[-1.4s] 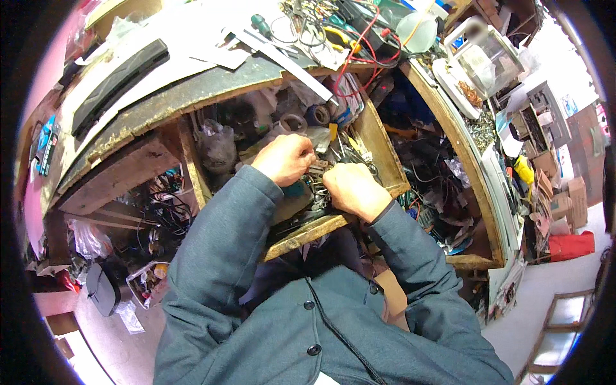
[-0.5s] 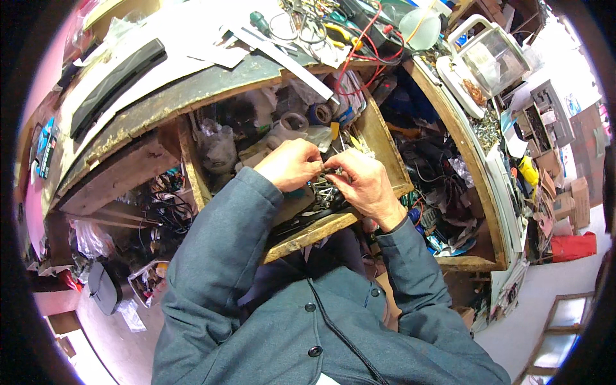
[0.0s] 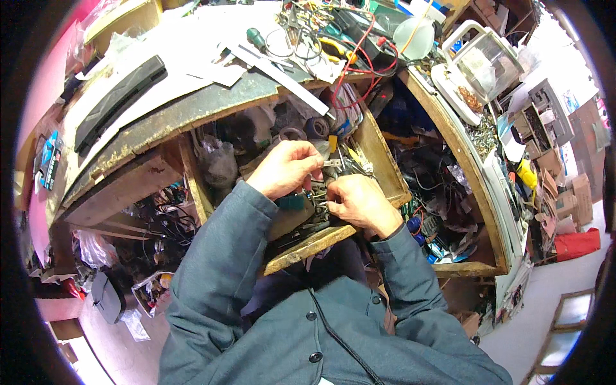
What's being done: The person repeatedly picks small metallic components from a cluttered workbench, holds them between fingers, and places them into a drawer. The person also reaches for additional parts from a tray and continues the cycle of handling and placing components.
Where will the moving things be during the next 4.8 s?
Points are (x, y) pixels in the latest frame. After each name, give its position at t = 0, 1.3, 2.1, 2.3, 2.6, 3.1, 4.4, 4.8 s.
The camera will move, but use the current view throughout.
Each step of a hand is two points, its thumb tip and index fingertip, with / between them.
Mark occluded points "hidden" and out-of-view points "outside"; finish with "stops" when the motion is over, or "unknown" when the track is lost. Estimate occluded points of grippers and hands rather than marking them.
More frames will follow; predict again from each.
small metal component: (329, 164) (338, 168) (342, 171) stops
left hand: (322, 161)/(320, 169) (331, 175)/(331, 166) (332, 167)/(330, 172) (331, 167)/(330, 173) (334, 167)/(332, 173) (333, 165)/(331, 173) (337, 169)/(335, 174) (337, 169)/(335, 175)
right hand: (332, 202)/(336, 200) (346, 175)/(344, 164) (344, 178)/(345, 164) (346, 177)/(346, 165) (349, 174)/(348, 169) (348, 176)/(347, 166) stops

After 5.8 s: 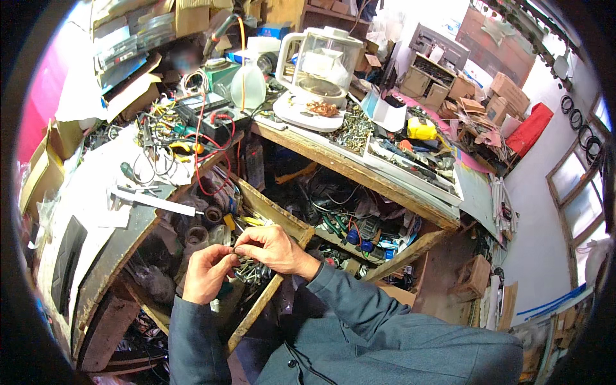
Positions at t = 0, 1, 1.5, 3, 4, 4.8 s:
right hand: (239, 250)/(239, 248) (240, 249)/(241, 247) (247, 251)/(245, 248) (372, 111)/(355, 109) (378, 113)/(371, 114) (379, 114)/(375, 118)

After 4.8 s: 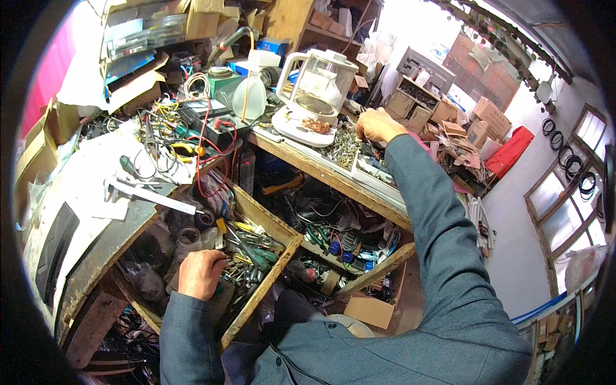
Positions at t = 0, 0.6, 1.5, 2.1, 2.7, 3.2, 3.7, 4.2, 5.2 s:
right hand: (366, 134)/(362, 137) (368, 132)/(355, 134) (367, 133)/(358, 135) (352, 139)/(357, 134) (338, 141)/(338, 135) (351, 139)/(348, 134) (346, 142)/(344, 137) (351, 135)/(343, 134) (370, 193)/(365, 186)

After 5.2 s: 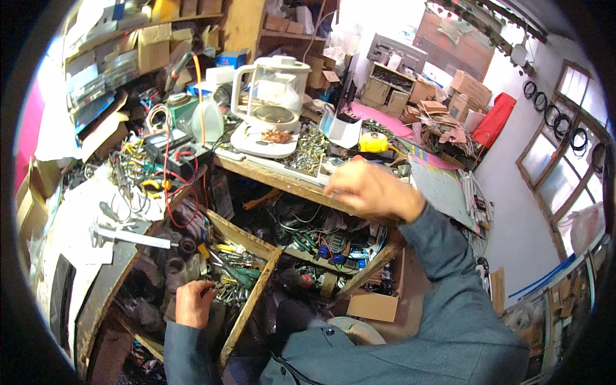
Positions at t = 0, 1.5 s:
left hand: (215, 293)/(211, 285) (389, 210)/(399, 193)
right hand: (340, 197)/(333, 190) (395, 228)/(394, 225)

